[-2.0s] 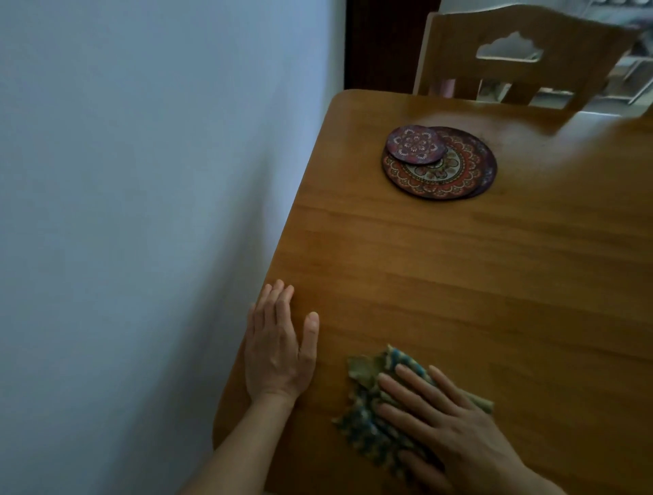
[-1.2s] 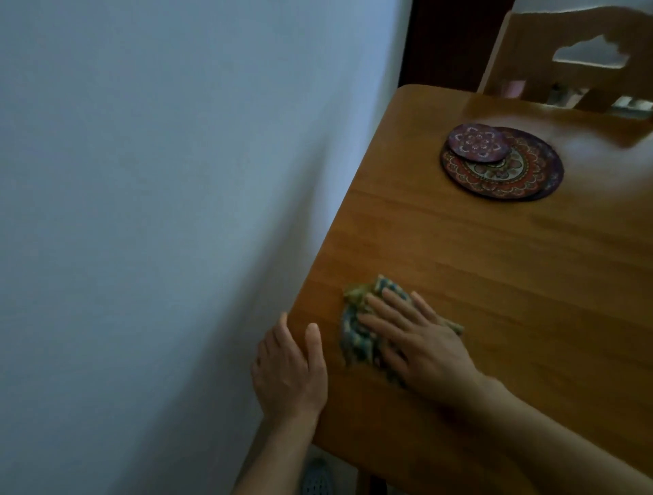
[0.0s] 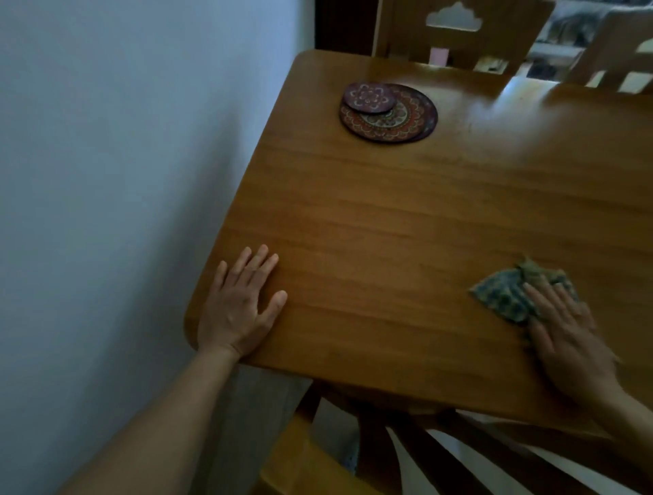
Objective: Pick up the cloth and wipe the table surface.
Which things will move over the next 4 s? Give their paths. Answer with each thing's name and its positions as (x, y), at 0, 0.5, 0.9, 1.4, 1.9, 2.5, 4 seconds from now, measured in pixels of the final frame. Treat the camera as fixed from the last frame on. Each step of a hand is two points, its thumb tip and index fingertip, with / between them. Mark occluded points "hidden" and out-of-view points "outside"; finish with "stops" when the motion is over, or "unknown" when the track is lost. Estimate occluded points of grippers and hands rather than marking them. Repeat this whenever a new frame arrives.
blue and yellow cloth: (525, 296) (295, 261) (422, 257) (624, 221) (455, 159) (515, 140) outside
left hand: (283, 289)/(274, 253) (267, 275)/(248, 246) (328, 230)/(305, 217) (468, 198)/(441, 180) (460, 183)/(438, 163) (460, 185)/(438, 163) outside
right hand: (527, 315)/(521, 286) (285, 283)/(278, 250) (441, 246)/(427, 211) (632, 212)/(635, 204) (452, 162)/(444, 142) (514, 131)/(508, 122) outside

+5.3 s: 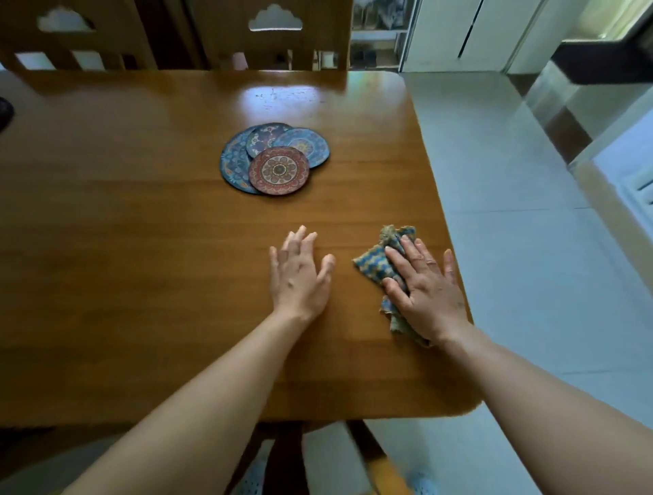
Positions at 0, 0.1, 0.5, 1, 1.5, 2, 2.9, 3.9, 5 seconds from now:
blue and yellow cloth: (395, 276) (410, 288) (405, 279) (383, 167) (376, 95) (288, 66) (364, 76) (578, 12) outside
left hand: (327, 251)/(313, 229) (344, 252)/(323, 232) (347, 255)/(323, 229) (343, 237)/(321, 232) (293, 139)/(270, 131) (290, 138)/(267, 137) (292, 128)/(264, 125) (560, 102)/(525, 102) outside
right hand: (388, 277)/(388, 245) (400, 299)/(398, 266) (404, 299)/(386, 269) (374, 182)/(356, 166) (366, 104)/(360, 91) (276, 86)/(268, 74) (353, 100)/(334, 92) (480, 40)/(484, 54) outside

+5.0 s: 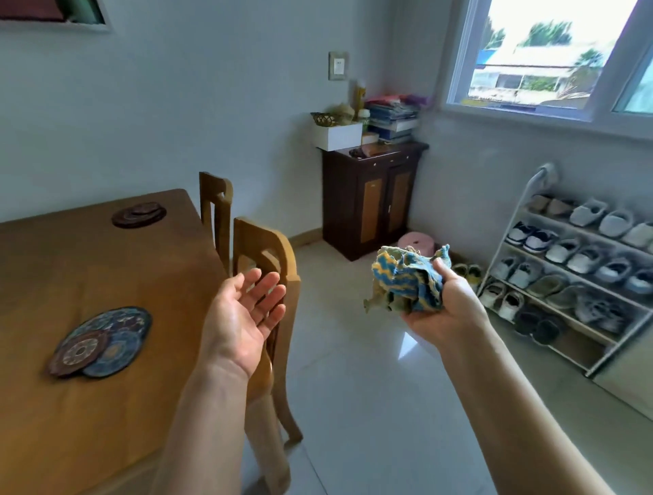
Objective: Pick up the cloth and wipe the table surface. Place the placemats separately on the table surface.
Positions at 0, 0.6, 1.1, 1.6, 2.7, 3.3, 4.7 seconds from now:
blue and yellow cloth: (408, 280) (439, 188) (430, 150) (414, 123) (378, 126) (377, 130) hidden
left hand: (238, 274)/(264, 269) (324, 189)/(336, 186) (358, 154)/(365, 152) (364, 133)/(369, 132) (349, 125)/(351, 125) (347, 111)/(347, 111) (273, 126)/(268, 128)
right hand: (430, 256)/(404, 253) (447, 187)/(430, 187) (437, 155)/(427, 155) (415, 129)/(407, 132) (376, 130)/(376, 135) (364, 110)/(361, 112) (277, 115)/(274, 114)

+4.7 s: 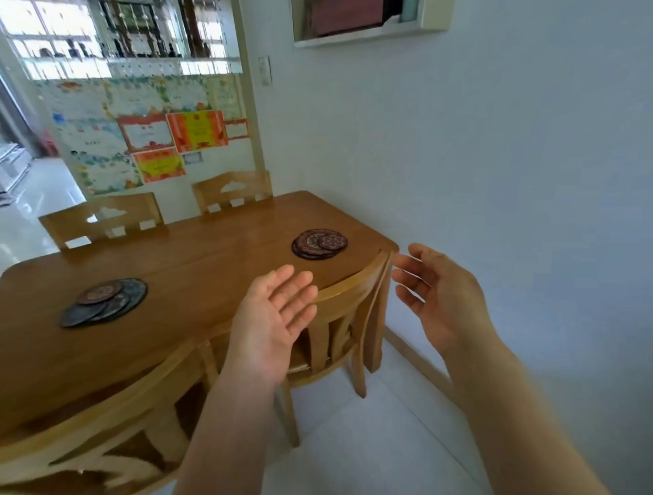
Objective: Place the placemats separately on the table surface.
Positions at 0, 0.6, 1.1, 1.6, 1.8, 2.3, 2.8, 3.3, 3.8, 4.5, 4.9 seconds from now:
small maroon flower coaster: (332, 241) (332, 241) (332, 241) (331, 238) (332, 243) (307, 225) (220, 243) (169, 261) (159, 253) (168, 241) (192, 234)
small red-brown mandala coaster: (99, 293) (99, 293) (99, 293) (99, 293) (99, 293) (99, 293) (99, 293) (101, 292) (119, 277) (109, 254) (113, 253)
left hand: (272, 271)/(293, 265) (262, 207)/(273, 205) (276, 220)/(284, 221) (296, 234)/(298, 240) (297, 235)/(296, 244) (284, 236)/(286, 242) (182, 257)/(187, 257) (94, 290)/(72, 301) (106, 273)/(104, 280) (108, 256)/(102, 266) (133, 240)/(134, 245)
right hand: (423, 254)/(407, 247) (339, 184)/(330, 183) (329, 206)/(324, 206) (343, 234)/(341, 232) (341, 237)/(345, 239) (317, 218)/(316, 219) (232, 236)/(230, 234) (180, 252)/(179, 250) (170, 245)/(170, 243) (179, 239)/(179, 236) (201, 231)/(203, 230)

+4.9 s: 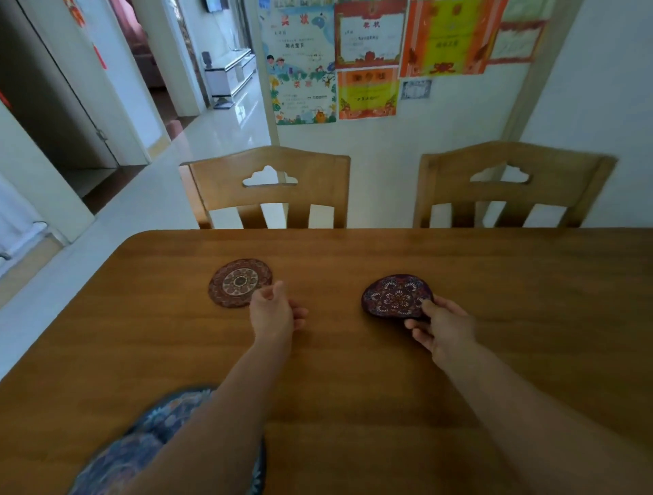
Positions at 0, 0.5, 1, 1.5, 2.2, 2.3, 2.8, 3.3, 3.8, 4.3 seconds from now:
small maroon flower coaster: (397, 296) (517, 275) (536, 275) stops
large red-orange mandala placemat: outside outside outside outside outside outside outside (642, 392) (619, 409) (611, 413)
large dark purple floral placemat: outside outside outside outside outside outside outside (485, 460) (473, 464) (450, 455)
left hand: (279, 284)/(279, 288) (378, 307)/(367, 304) (388, 313)/(381, 308) (487, 399)/(486, 393) outside outside outside (442, 479)/(398, 450) (423, 488)/(424, 470) outside/(389, 460)
right hand: (421, 303)/(426, 297) (549, 294)/(555, 282) (571, 294)/(589, 282) outside/(652, 366) outside outside outside outside outside outside

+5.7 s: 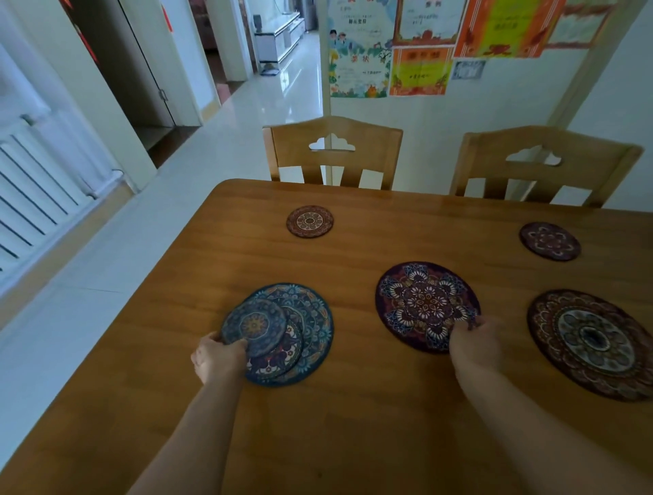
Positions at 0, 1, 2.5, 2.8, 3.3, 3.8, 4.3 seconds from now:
small light blue coaster: (253, 327) (254, 378) (223, 465) stops
small purple and white patterned coaster: (273, 347) (307, 367) (438, 480) outside outside outside outside
left hand: (245, 339)/(213, 337) (225, 384)/(221, 377) (279, 453)/(261, 441) (436, 486)/(426, 479) outside outside (298, 396)/(293, 389)
right hand: (461, 320)/(469, 320) (330, 347)/(328, 353) (474, 459)/(466, 449) outside outside outside (513, 426)/(508, 417)

